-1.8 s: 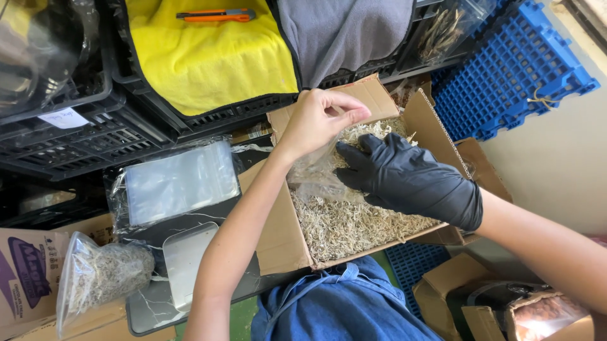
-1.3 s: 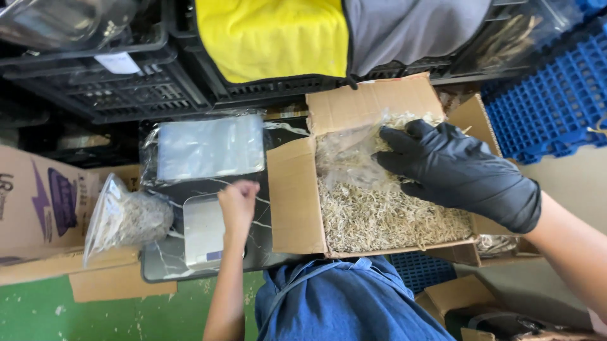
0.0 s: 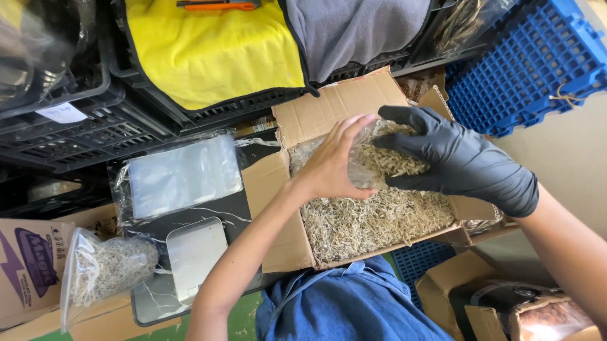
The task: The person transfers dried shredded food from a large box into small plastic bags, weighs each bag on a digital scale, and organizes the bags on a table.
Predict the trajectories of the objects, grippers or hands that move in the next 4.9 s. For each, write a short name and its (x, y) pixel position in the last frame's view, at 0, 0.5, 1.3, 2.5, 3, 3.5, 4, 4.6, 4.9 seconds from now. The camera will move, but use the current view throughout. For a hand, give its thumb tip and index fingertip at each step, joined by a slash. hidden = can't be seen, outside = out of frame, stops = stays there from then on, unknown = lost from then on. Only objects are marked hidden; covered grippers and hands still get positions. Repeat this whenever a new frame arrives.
handful of dried shredded food: (391, 153) (382, 152) (389, 152) (380, 162) hidden hidden hidden hidden hidden
left hand: (377, 194)/(374, 117) (379, 193)/(379, 116) (382, 195)/(376, 112) (379, 196)/(371, 117) (393, 200)/(395, 119) (374, 188)/(350, 101) (383, 194)/(361, 107) (378, 193)/(354, 104) (377, 193)/(355, 106)
right hand: (390, 185)/(378, 138) (370, 158)/(369, 139) (387, 144)/(384, 116) (422, 159)/(407, 139) (385, 173)/(382, 184) (414, 147)/(404, 126) (380, 148)/(376, 131) (369, 166)/(367, 148) (367, 127)/(355, 117)

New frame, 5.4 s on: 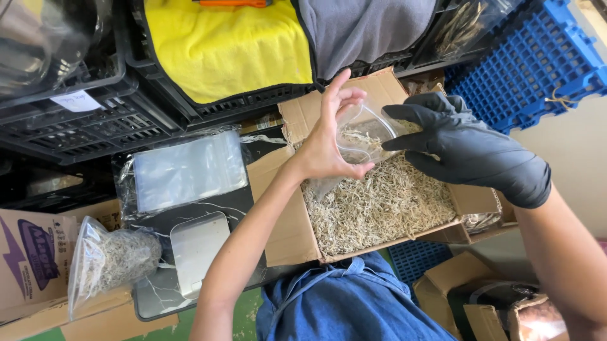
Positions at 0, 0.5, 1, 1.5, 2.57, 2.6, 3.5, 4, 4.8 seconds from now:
clear plastic zip bag: (353, 147) (339, 171) (383, 139) (377, 168) (357, 163) (359, 163) (329, 153) (325, 155) (336, 147)
left hand: (374, 164)/(346, 73) (338, 161)/(336, 70) (314, 162)/(324, 159) (322, 161)/(326, 153) (380, 187)/(350, 115) (380, 188)/(350, 115) (350, 185)/(320, 117) (346, 189)/(320, 123) (356, 181)/(324, 122)
right hand: (407, 154)/(384, 147) (361, 169)/(367, 157) (428, 96)/(412, 104) (432, 160)/(401, 150) (367, 164)/(358, 155) (363, 169)/(352, 152) (370, 227)/(361, 171) (366, 209)/(355, 183) (412, 184)/(401, 139)

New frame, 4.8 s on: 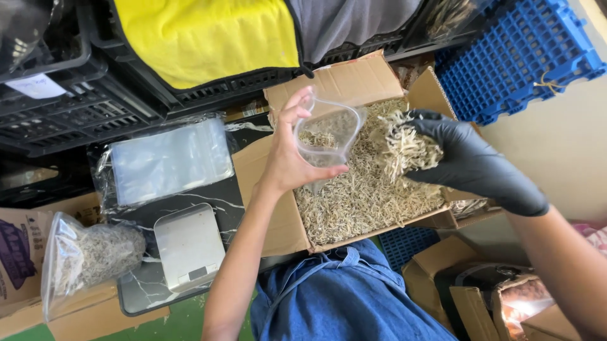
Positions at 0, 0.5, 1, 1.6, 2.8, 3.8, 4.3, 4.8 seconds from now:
clear plastic zip bag: (324, 137) (362, 150) (368, 145) (367, 150) (346, 150) (350, 166) (342, 195) (326, 188)
handful of dried shredded food: (406, 147) (403, 134) (404, 132) (388, 131) hidden hidden hidden hidden
left hand: (346, 172)/(312, 110) (402, 182)/(395, 124) (393, 181)/(379, 120) (389, 177)/(372, 120) (380, 173)/(352, 126) (349, 173)/(346, 137) (346, 187)/(349, 134) (343, 200)/(320, 123)
right hand: (403, 175)/(393, 128) (409, 151)/(399, 131) (411, 165)/(397, 97) (403, 130)/(385, 114) (352, 143)/(354, 141) (369, 149)/(365, 156) (358, 173)/(340, 165) (345, 180)/(359, 171)

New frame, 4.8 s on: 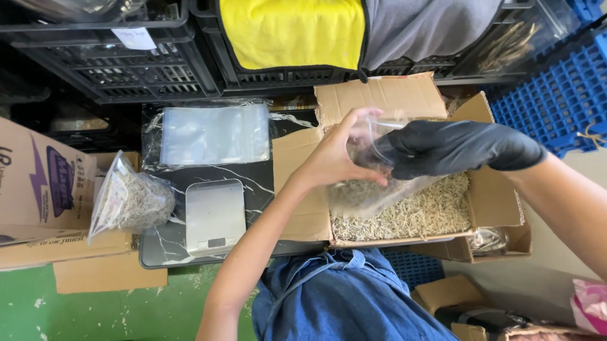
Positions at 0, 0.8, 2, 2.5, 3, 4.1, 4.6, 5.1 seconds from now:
clear plastic zip bag: (372, 175) (350, 131) (333, 125) (355, 108) (397, 136) (386, 144) (387, 143) (390, 141)
handful of dried shredded food: hidden hidden hidden (393, 163) (469, 133) (421, 121) (412, 129) (421, 122)
left hand: (389, 187)/(381, 114) (362, 145)/(320, 76) (338, 137)/(295, 70) (358, 115)/(316, 43) (410, 167)/(407, 106) (407, 164)/(392, 99) (401, 163)/(391, 106) (401, 170)/(396, 108)
right hand: (391, 172)/(406, 166) (411, 122)/(403, 106) (334, 217)/(333, 186) (390, 179)/(389, 151) (447, 155)/(459, 106) (395, 141)/(384, 119) (441, 93)/(403, 86) (433, 143)/(434, 98)

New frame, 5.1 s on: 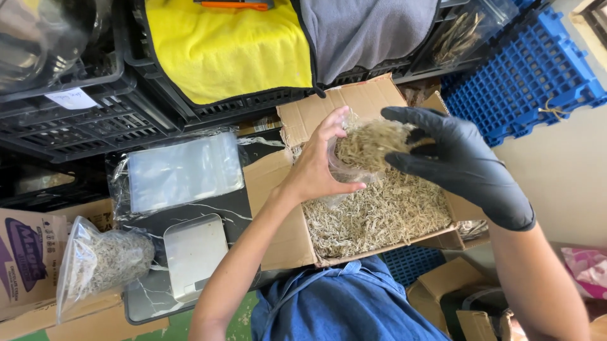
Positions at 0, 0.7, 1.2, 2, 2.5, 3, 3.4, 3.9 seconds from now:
clear plastic zip bag: (349, 163) (341, 166) (337, 170) (342, 183) (347, 177) (348, 182) (342, 164) (349, 150)
left hand: (366, 189)/(348, 131) (364, 184)/(339, 134) (330, 186)/(340, 127) (344, 212)/(344, 174) (340, 211)/(340, 162) (338, 216)/(338, 160) (339, 193)/(334, 141) (299, 200)/(280, 178)
right hand: (387, 165)/(380, 118) (351, 153)/(359, 153) (345, 163)/(363, 165) (351, 212)/(353, 201) (361, 213)/(361, 199) (349, 154)/(356, 158) (352, 184)/(356, 176) (360, 153)/(358, 153)

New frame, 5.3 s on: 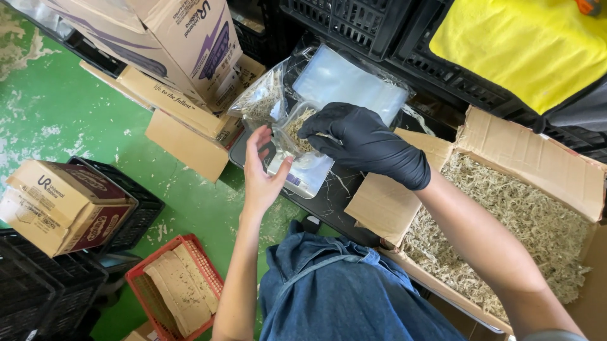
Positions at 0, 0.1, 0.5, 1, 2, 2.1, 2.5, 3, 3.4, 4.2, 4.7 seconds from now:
left hand: (291, 157)/(263, 126) (289, 158)/(262, 127) (304, 163)/(297, 148) (322, 143)/(326, 134) (331, 174)/(335, 164) (351, 184)/(355, 171) (371, 190)/(376, 185) (333, 161)/(363, 158) (313, 164)/(340, 158) (399, 190)/(419, 194) (380, 183)/(398, 182)
right hand: (308, 140)/(305, 136) (307, 140)/(305, 135) (343, 136)/(341, 127) (441, 266)/(440, 236) (491, 215)/(488, 201) (491, 219)/(488, 204) (492, 220)/(490, 207) (389, 138)/(390, 120) (311, 123)/(300, 114) (434, 208)/(434, 193) (449, 181)/(445, 175)

